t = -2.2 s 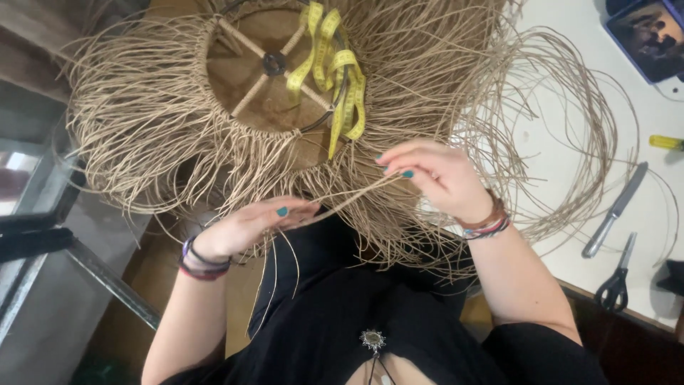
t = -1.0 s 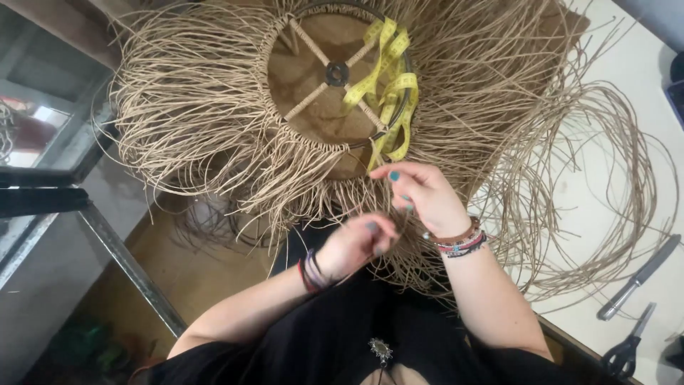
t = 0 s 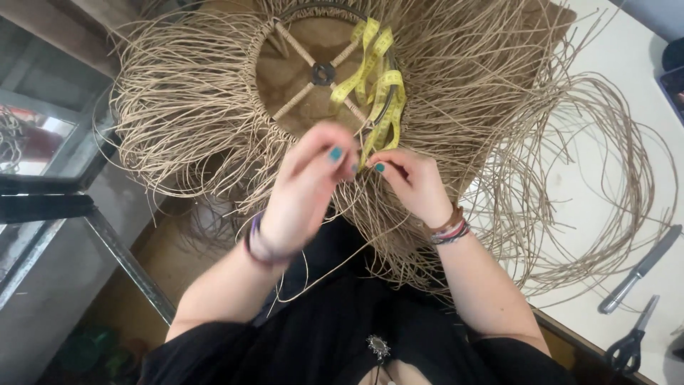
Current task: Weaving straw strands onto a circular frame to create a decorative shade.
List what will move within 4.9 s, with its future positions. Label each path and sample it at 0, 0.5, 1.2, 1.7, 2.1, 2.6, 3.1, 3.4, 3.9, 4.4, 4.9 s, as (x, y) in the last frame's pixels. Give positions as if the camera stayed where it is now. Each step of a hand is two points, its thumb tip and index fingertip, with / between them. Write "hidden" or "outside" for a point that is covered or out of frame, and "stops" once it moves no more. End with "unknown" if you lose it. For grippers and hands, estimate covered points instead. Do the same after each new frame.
tan straw strand: (361, 166) (351, 166) (350, 160) (345, 141) (350, 153) (336, 167) (303, 178) (321, 161) hidden hidden hidden
tan straw strand: hidden hidden hidden hidden hidden hidden hidden hidden hidden (535, 241) (570, 240)
left hand: (337, 150)/(353, 150) (337, 195)/(340, 168) (335, 158)/(340, 153) (309, 77)/(318, 102) (304, 124)/(333, 123) (334, 191)/(340, 203) (265, 222)/(286, 204) (330, 183)/(314, 166) (442, 237)/(450, 231) (544, 175)/(563, 170) (488, 153)/(510, 140)
right hand: (379, 164)/(371, 163) (359, 171)/(348, 173) (365, 164)/(354, 157) (365, 169)/(363, 164) (364, 176)/(352, 177) (354, 146)/(348, 127) (344, 142)/(335, 133) (345, 146)/(337, 134) (519, 224)/(530, 210) (529, 282)/(525, 270) (657, 331)/(655, 308)

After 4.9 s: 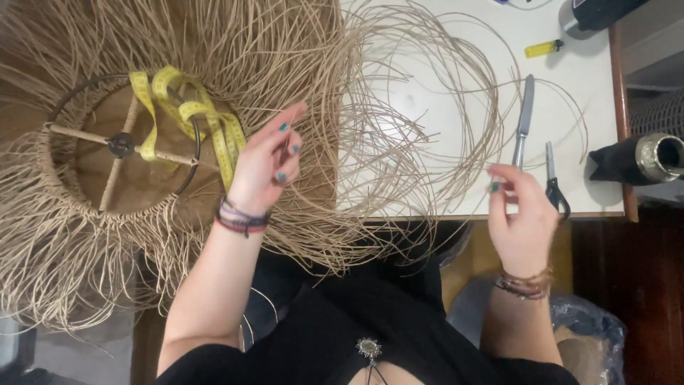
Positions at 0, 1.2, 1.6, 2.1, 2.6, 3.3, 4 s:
tan straw strand: (395, 156) (371, 183) (391, 168) (399, 174) (425, 181) (366, 195) (339, 223)
left hand: (285, 127)/(303, 104) (365, 196)/(376, 201) (387, 162)/(407, 161) (330, 73)/(346, 66) (418, 176)/(429, 163) (254, 134)/(281, 137) (325, 193)/(350, 188)
right hand: (502, 186)/(491, 168) (386, 165)/(369, 165) (402, 167)/(390, 184) (453, 249)/(454, 264) (442, 180)/(424, 193) (448, 218)/(435, 218) (358, 222)/(349, 228)

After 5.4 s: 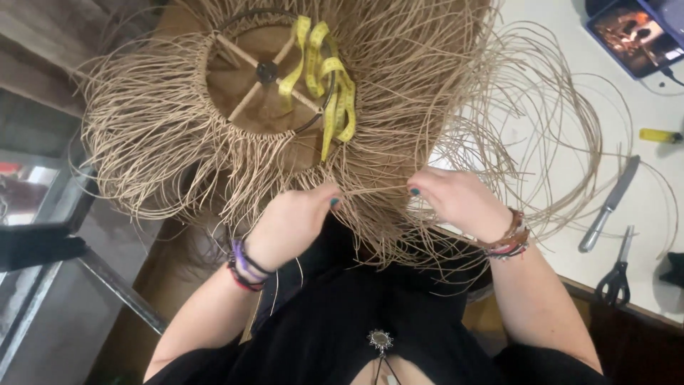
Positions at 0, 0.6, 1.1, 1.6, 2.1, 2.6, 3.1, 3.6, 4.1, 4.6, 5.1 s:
tan straw strand: (374, 190) (339, 182) (303, 132) (319, 140) (329, 130) (318, 150) (305, 151) (303, 134) (295, 124) (317, 170) (282, 173)
left hand: (330, 201)/(335, 200) (288, 197)/(310, 185) (313, 165)/(303, 131) (328, 156)/(328, 151) (320, 117)/(321, 124) (264, 142)/(256, 89) (299, 227)/(273, 158) (276, 99)/(278, 104) (243, 68)/(256, 84) (322, 171)/(326, 171) (249, 217)/(240, 227)
right hand: (421, 188)/(410, 184) (389, 162)/(368, 170) (306, 118)/(301, 117) (327, 122)/(318, 78) (340, 139)/(335, 134) (331, 151)/(328, 159) (313, 154)/(309, 162) (325, 152)/(325, 155) (328, 158)/(329, 161) (329, 194)/(328, 204) (394, 212)/(381, 204)

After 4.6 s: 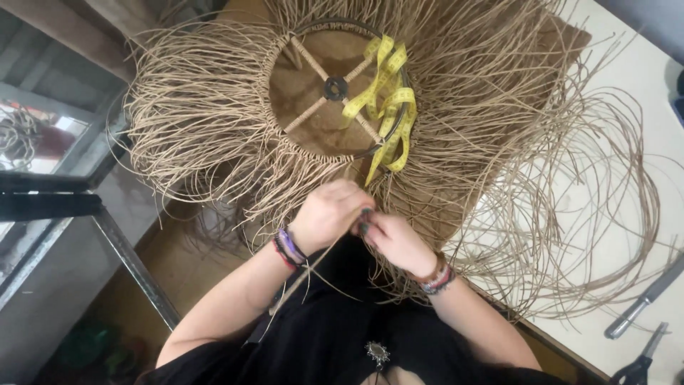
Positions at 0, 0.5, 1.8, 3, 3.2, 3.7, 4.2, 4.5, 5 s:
tan straw strand: (359, 198) (319, 188) hidden hidden hidden hidden hidden hidden hidden
tan straw strand: hidden hidden (560, 260) (590, 270) (579, 259) (577, 256) (589, 269) (590, 270) (586, 332)
left hand: (368, 204)/(371, 205) (277, 228)/(265, 234) (565, 160)/(586, 145) (532, 221)/(565, 218) (552, 249)/(580, 250) (559, 278)/(560, 261) (580, 145)/(585, 157) (557, 99)/(578, 117) (605, 327)/(626, 336)
right hand: (364, 223)/(360, 232) (432, 264)/(420, 252) (586, 339)/(563, 324) (649, 316)/(634, 311) (600, 274)/(579, 261) (606, 243)/(587, 236) (615, 371)/(585, 370) outside (576, 339)/(565, 320)

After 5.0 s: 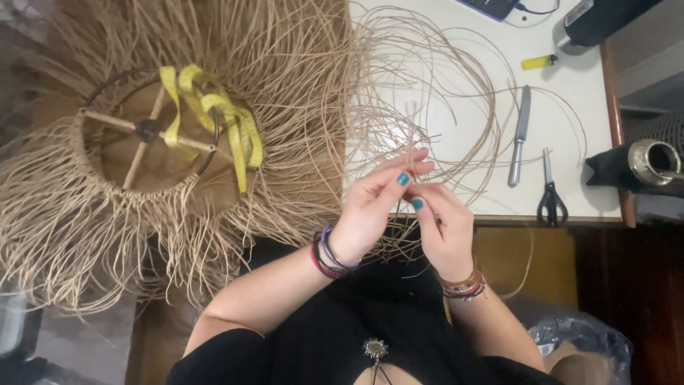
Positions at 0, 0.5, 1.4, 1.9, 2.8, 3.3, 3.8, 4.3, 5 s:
tan straw strand: (410, 187) (391, 203) (357, 220) (322, 218) (190, 186) (171, 164) (194, 168) (212, 170) (224, 174)
left hand: (408, 173)/(426, 170) (365, 155)/(378, 171) (355, 243)/(353, 208) (285, 237)/(288, 242) (190, 215)/(182, 206) (208, 188)/(200, 170) (229, 196)/(202, 166) (241, 188)/(234, 185) (206, 157)/(216, 157)
right hand: (415, 198)/(402, 189) (405, 213)/(389, 222) (364, 225)/(355, 226) (361, 206)/(355, 204) (223, 150)/(211, 158) (203, 146)/(188, 154) (210, 159)/(213, 157) (209, 161)/(179, 137) (237, 177)/(240, 175)

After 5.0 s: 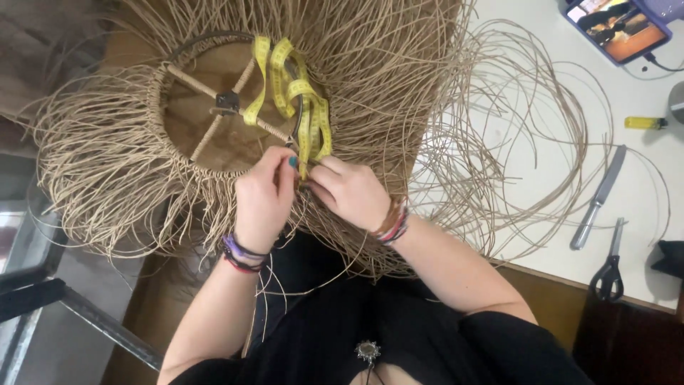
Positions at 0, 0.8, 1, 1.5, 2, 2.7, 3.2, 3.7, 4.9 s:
tan straw strand: (298, 180) (282, 181) (279, 180) (283, 185) (269, 166) (256, 157) (270, 193) (274, 181) (248, 188)
left hand: (287, 160)/(296, 162) (121, 255)/(109, 154) (279, 224)/(258, 176) (281, 230)/(264, 191) (228, 137)/(241, 146) (180, 118)/(209, 135) (250, 211)/(279, 226) (280, 193)/(284, 216) (251, 205)/(246, 212)
right hand: (309, 184)/(311, 181) (298, 191)/(290, 195) (292, 192)/(284, 193) (290, 190)/(285, 195) (305, 184)/(295, 179) (309, 186)/(300, 182) (316, 215)/(313, 211) (266, 160)/(259, 154) (246, 181)/(260, 165)

